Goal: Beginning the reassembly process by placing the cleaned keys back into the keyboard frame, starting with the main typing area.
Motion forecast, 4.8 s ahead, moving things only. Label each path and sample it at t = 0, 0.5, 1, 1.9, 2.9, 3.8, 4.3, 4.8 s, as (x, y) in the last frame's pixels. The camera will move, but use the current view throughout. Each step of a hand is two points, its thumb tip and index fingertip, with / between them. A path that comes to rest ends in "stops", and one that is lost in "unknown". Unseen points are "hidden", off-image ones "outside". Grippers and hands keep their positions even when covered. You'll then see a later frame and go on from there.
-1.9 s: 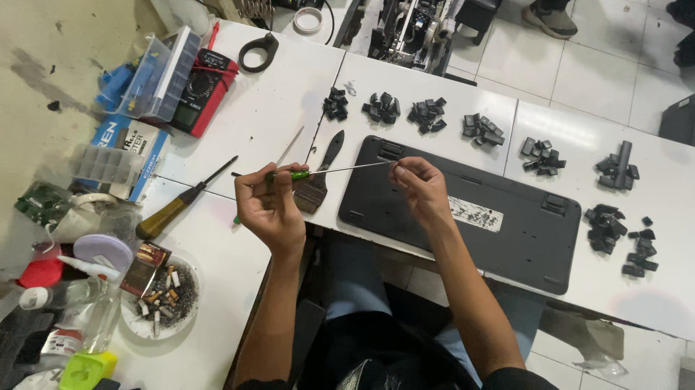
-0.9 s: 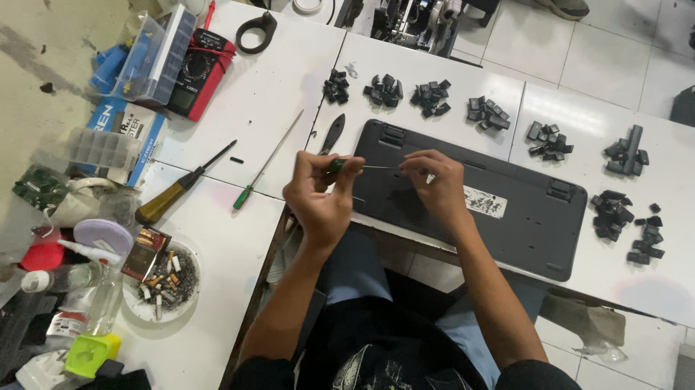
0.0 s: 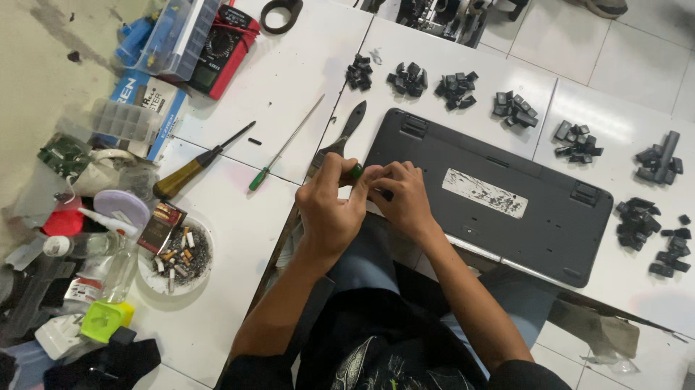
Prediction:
green-handled screwdriver: (358, 173) (369, 179) (362, 176) hidden hidden (353, 150) (426, 184) (438, 193)
left hand: (378, 169)/(357, 170) (383, 177)/(373, 168) (384, 179)/(399, 149) (376, 170)/(380, 159) (366, 196)/(378, 182) (300, 154)/(299, 150) (397, 174)/(397, 170) (408, 178)/(406, 181)
right hand: (371, 192)/(373, 191) (380, 187)/(376, 192) (354, 182)/(360, 183) (376, 191)/(372, 186) (335, 122)/(333, 116) (416, 141)/(409, 143) (491, 200)/(488, 196) (500, 218)/(502, 212)

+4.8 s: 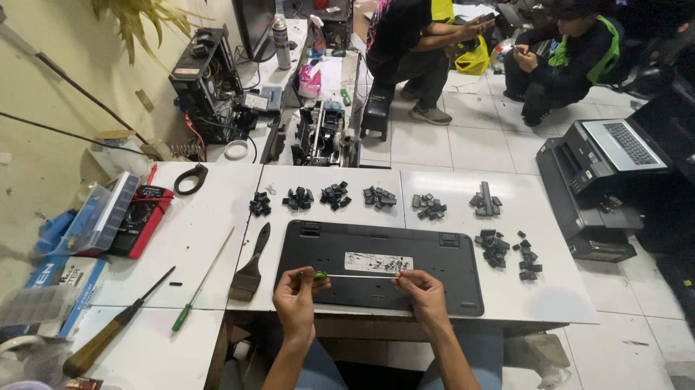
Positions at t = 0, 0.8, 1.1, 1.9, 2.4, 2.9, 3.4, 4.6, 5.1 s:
green-handled screwdriver: (342, 275) (342, 284) (364, 287) (446, 250) (458, 242) (451, 245) (444, 248) (438, 248) (437, 252)
left hand: (308, 269)/(311, 272) (310, 274)/(310, 283) (339, 275)/(336, 282) (465, 249)/(450, 241) (468, 241)/(463, 237) (454, 246)/(457, 239) (445, 242)/(453, 236) (449, 243)/(444, 236) (460, 238)/(478, 228)
right hand: (401, 279)/(402, 274) (394, 288)/(400, 279) (417, 294)/(423, 290) (439, 268)/(442, 267) (434, 259)/(439, 265) (432, 271)/(441, 273) (435, 268)/(437, 265) (438, 270)/(438, 265) (439, 270)/(445, 272)

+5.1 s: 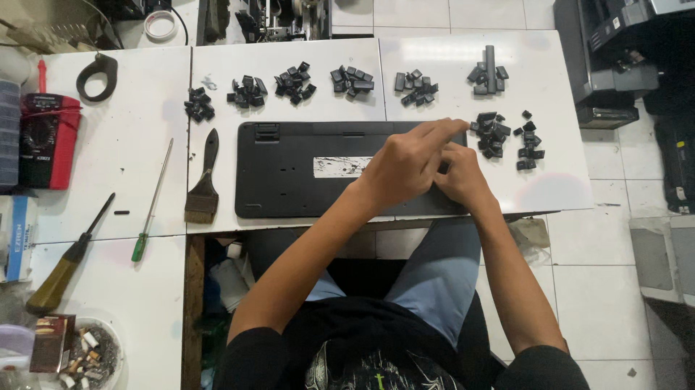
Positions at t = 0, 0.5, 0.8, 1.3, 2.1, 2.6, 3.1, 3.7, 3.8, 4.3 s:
green-handled screwdriver: (418, 149) (416, 154) (415, 158) (424, 149) (439, 134) hidden hidden (239, 201) (190, 228) (169, 230)
left hand: (445, 137)/(471, 120) (429, 134)/(445, 121) (416, 143)/(427, 133) (426, 150)/(444, 139) (463, 137)/(474, 114) (476, 153)/(466, 138) (438, 151)/(455, 136) (226, 192)/(235, 193) (148, 221)/(171, 223) (122, 227)/(147, 230)
right hand: (421, 166)/(429, 167) (426, 166)/(422, 163) (424, 171)/(420, 166) (425, 170)/(421, 169) (429, 146)/(447, 147) (416, 167)/(425, 169) (421, 174)/(429, 177) (340, 148)/(332, 135) (238, 149)/(229, 143) (200, 153)/(203, 152)

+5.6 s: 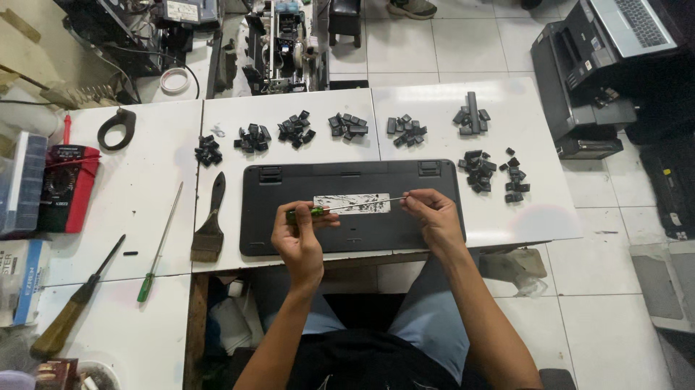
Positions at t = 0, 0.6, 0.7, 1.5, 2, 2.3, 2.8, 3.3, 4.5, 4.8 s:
green-handled screwdriver: (343, 207) (352, 205) (353, 207) (426, 169) (471, 172) (481, 172) hidden hidden hidden hidden
left hand: (300, 205)/(313, 205) (309, 203)/(323, 205) (311, 203)/(324, 205) (445, 162)/(440, 167) (494, 174)/(478, 174) (502, 176)/(498, 166) (496, 178)/(505, 165) (498, 175)/(520, 163) (503, 172)/(511, 160) (504, 172)/(522, 159)
right hand: (406, 200)/(410, 192) (417, 200)/(422, 192) (417, 201)/(421, 194) (455, 193)/(461, 186) (457, 203)/(461, 198) (463, 205)/(467, 205) (464, 204)/(466, 209) (460, 205)/(463, 210) (467, 209)/(467, 211) (468, 209)/(468, 211)

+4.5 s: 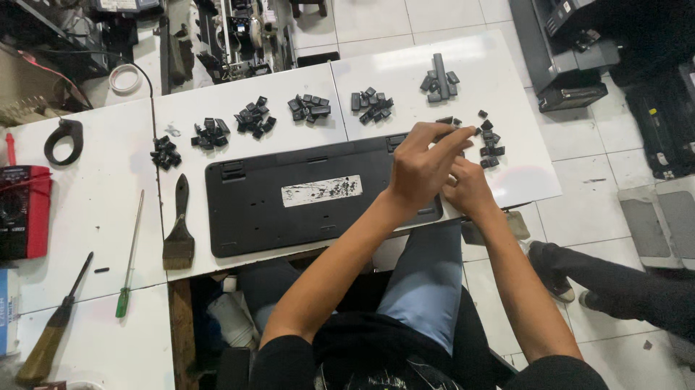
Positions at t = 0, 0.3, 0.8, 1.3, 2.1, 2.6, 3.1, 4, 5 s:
green-handled screwdriver: hidden hidden hidden hidden (144, 283) (203, 222) (236, 223) (279, 218) (338, 162)
left hand: (465, 140)/(471, 126) (466, 140)/(483, 124) (460, 142)/(470, 127) (286, 186)/(281, 170) (124, 264)/(126, 258) (115, 249)/(109, 248) (161, 248)/(153, 247) (218, 231)/(210, 233) (317, 162)/(300, 158)
right hand: (443, 178)/(443, 181) (444, 178)/(444, 181) (446, 178)/(448, 179) (376, 140)/(368, 138) (178, 199)/(178, 197) (296, 178)/(296, 172) (322, 190)/(324, 180) (359, 197)/(360, 191) (389, 163)/(394, 146)

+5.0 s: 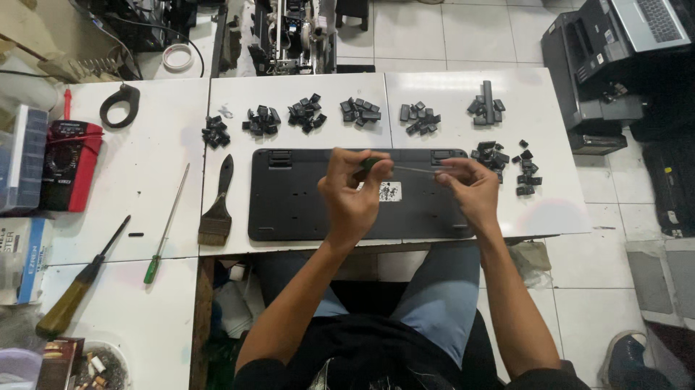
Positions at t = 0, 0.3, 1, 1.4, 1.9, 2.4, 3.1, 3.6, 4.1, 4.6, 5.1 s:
green-handled screwdriver: (393, 167) (452, 136) (488, 115) (491, 117) (495, 121) (500, 126) (500, 111) (463, 124) (420, 140) (184, 209) (198, 207)
left hand: (388, 161)/(372, 156) (477, 127)/(457, 122) (523, 112)/(514, 100) (515, 116)/(534, 104) (523, 111)/(530, 94) (529, 122)/(533, 94) (512, 110)/(513, 97) (529, 114)/(527, 110) (399, 114)/(397, 102) (183, 227)/(174, 235) (193, 233)/(188, 239)
right hand: (434, 176)/(442, 160) (464, 152)/(468, 150) (464, 155)/(464, 158) (496, 129)/(496, 103) (489, 123)/(504, 129) (453, 176)/(465, 166) (455, 178)/(462, 166) (459, 178)/(461, 166) (452, 175)/(467, 156) (346, 180)/(355, 147) (353, 179)/(366, 151)

